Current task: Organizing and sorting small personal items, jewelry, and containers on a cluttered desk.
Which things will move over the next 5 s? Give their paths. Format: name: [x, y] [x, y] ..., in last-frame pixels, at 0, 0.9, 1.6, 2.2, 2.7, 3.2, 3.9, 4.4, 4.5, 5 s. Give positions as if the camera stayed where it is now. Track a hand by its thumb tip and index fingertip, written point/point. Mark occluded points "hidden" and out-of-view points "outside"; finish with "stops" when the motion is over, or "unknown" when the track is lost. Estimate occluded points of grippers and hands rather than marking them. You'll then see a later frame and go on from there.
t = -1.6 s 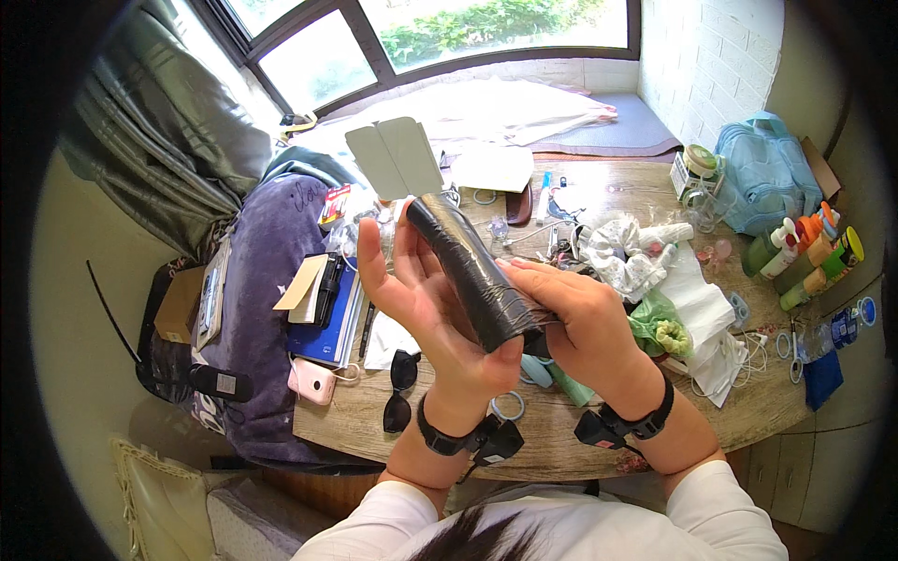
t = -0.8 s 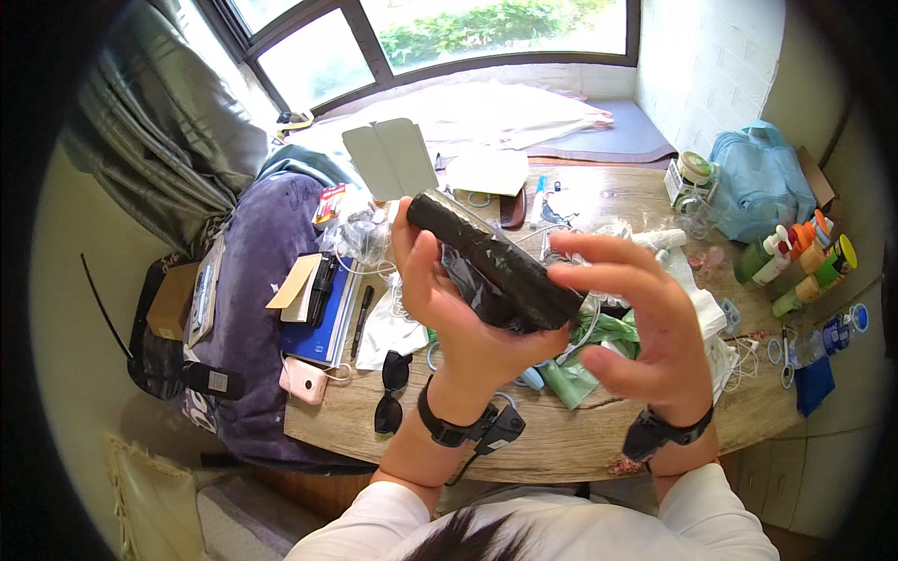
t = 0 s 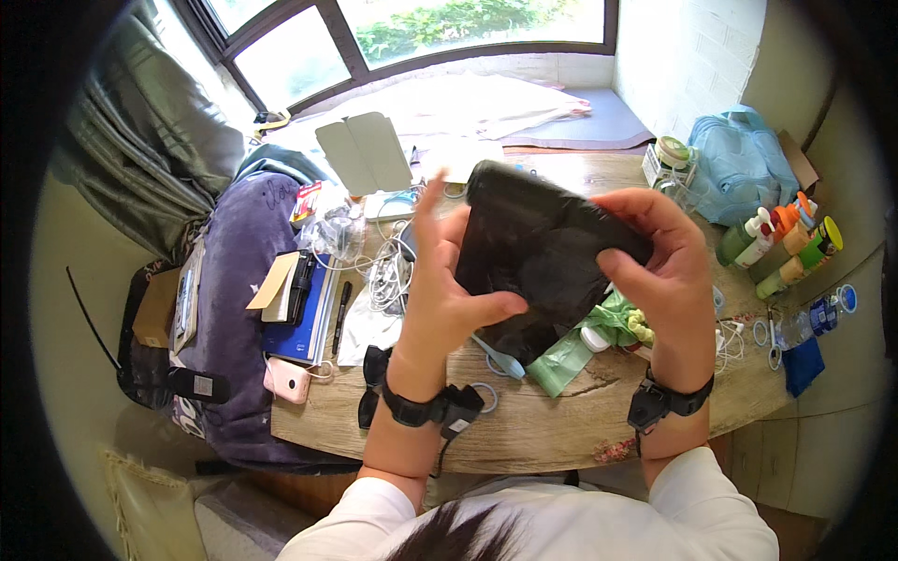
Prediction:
black trash bag roll: [558, 213] [583, 197] [549, 242] [527, 269] [535, 270] [542, 269] stops
left hand: [534, 312]/[466, 184] [500, 231]/[492, 209] [521, 246]/[525, 245] [490, 267]/[493, 258] [492, 271]/[507, 252] [486, 267]/[523, 265] [517, 283]/[512, 250] [495, 267]/[517, 262] [499, 268]/[515, 256] [500, 269]/[513, 254]
right hand: [603, 256]/[594, 206] [612, 214]/[602, 184] [573, 245]/[565, 224] [556, 276]/[547, 250] [567, 276]/[559, 250] [576, 275]/[564, 237] [577, 268]/[569, 248] [574, 274]/[566, 247] stops

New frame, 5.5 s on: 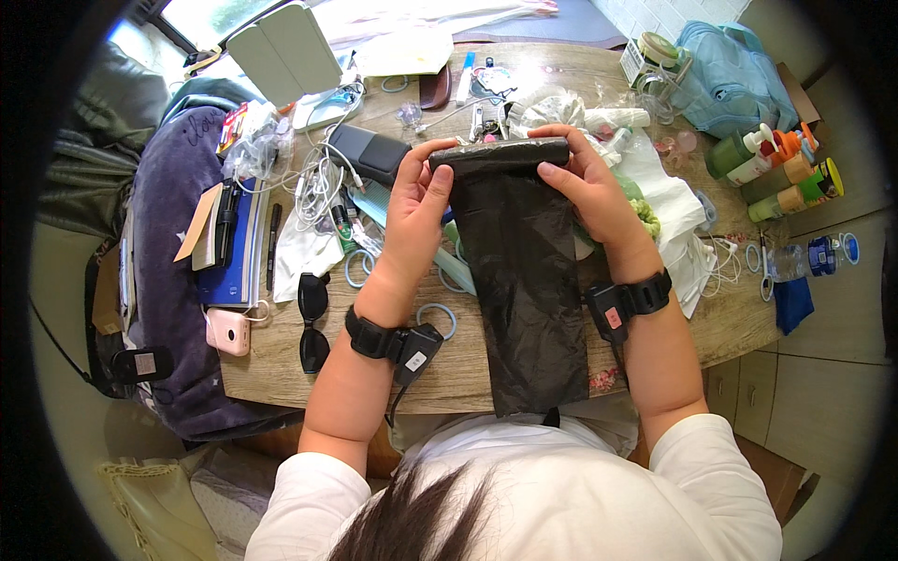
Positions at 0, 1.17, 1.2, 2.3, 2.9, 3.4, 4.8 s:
left hand: [447, 164]/[455, 141] [447, 165]/[466, 156] [446, 164]/[465, 155] [446, 162]/[452, 150] [448, 166]/[467, 156] [439, 160]/[462, 153] [442, 161]/[469, 157]

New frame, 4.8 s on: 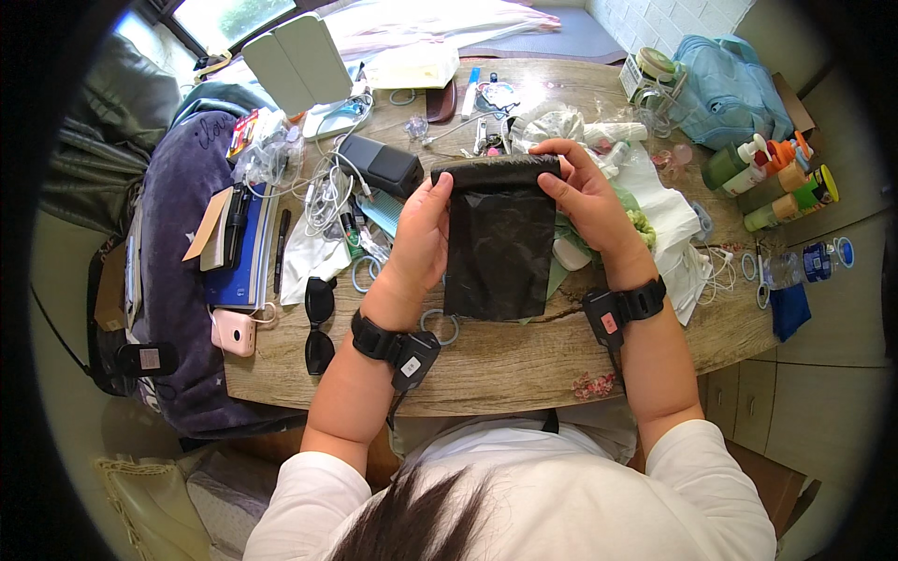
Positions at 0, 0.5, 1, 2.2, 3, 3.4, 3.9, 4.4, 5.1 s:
black trash bag roll: [495, 174] [497, 172] [493, 172] [498, 172] [507, 174] [509, 179] [525, 231] [523, 244] [532, 275]
left hand: [447, 172]/[473, 169] [451, 180]/[461, 155] [451, 177]/[460, 159] [453, 181]/[467, 159] [448, 183]/[467, 162] [467, 203]/[471, 175] [520, 259]/[518, 208] [533, 259]/[542, 257] [541, 298]/[532, 274]
right hand: [542, 180]/[533, 154] [551, 165]/[534, 143] [546, 175]/[529, 145] [551, 172]/[537, 141] [557, 172]/[542, 138] [560, 170]/[542, 142] [557, 195]/[531, 171] [563, 205]/[531, 184] [555, 291]/[518, 244]

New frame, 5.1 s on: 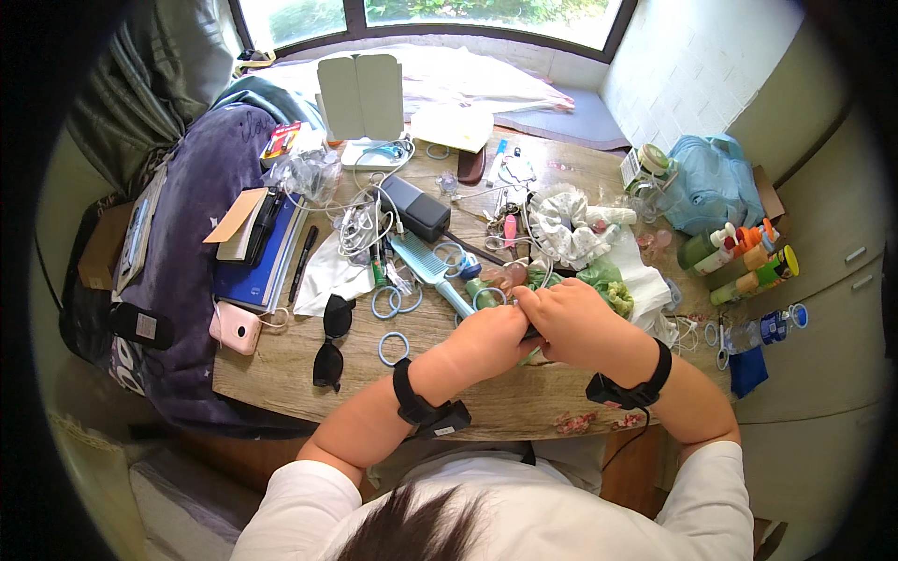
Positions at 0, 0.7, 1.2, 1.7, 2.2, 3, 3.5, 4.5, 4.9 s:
black trash bag roll: [530, 325] [539, 335] [513, 308] [480, 257] [439, 246] [441, 248] [443, 246] stops
pale yellow tissue pack: [452, 126] [452, 126] [452, 126] [452, 126] [447, 125] [575, 145] [570, 143] [551, 152] [551, 152]
left hand: [535, 346]/[529, 325] [559, 353]/[543, 355] [535, 322]/[510, 328] [499, 260]/[495, 276] [456, 249]/[458, 268] [460, 254]/[458, 272] [461, 255]/[464, 270] [468, 256]/[468, 277] [464, 250]/[466, 267]
right hand: [548, 341]/[525, 297] [558, 322]/[557, 315] [527, 302]/[526, 292] [504, 248]/[466, 224] [457, 157]/[466, 138] [596, 174]/[605, 166] [554, 174]/[545, 160] [454, 182]/[450, 176] [465, 204]/[461, 204]

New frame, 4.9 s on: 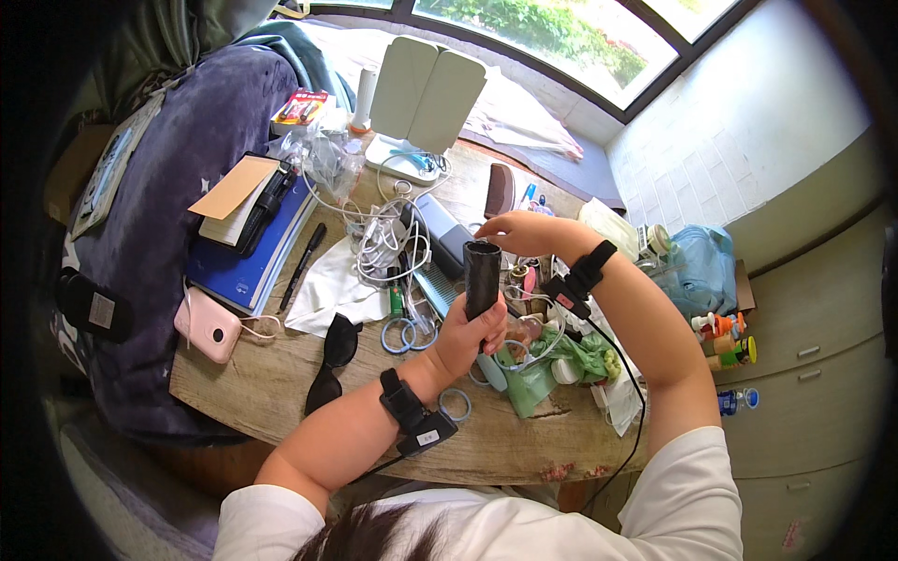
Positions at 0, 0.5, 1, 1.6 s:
black trash bag roll: [481, 288] [478, 287] [487, 267] [480, 171]
left hand: [502, 303]/[495, 317] [499, 303]/[494, 313] [499, 294]/[509, 291] [520, 316]/[522, 307]
right hand: [488, 242]/[479, 239] [485, 302]/[469, 288] [488, 258]/[482, 259] [481, 154]/[489, 161]

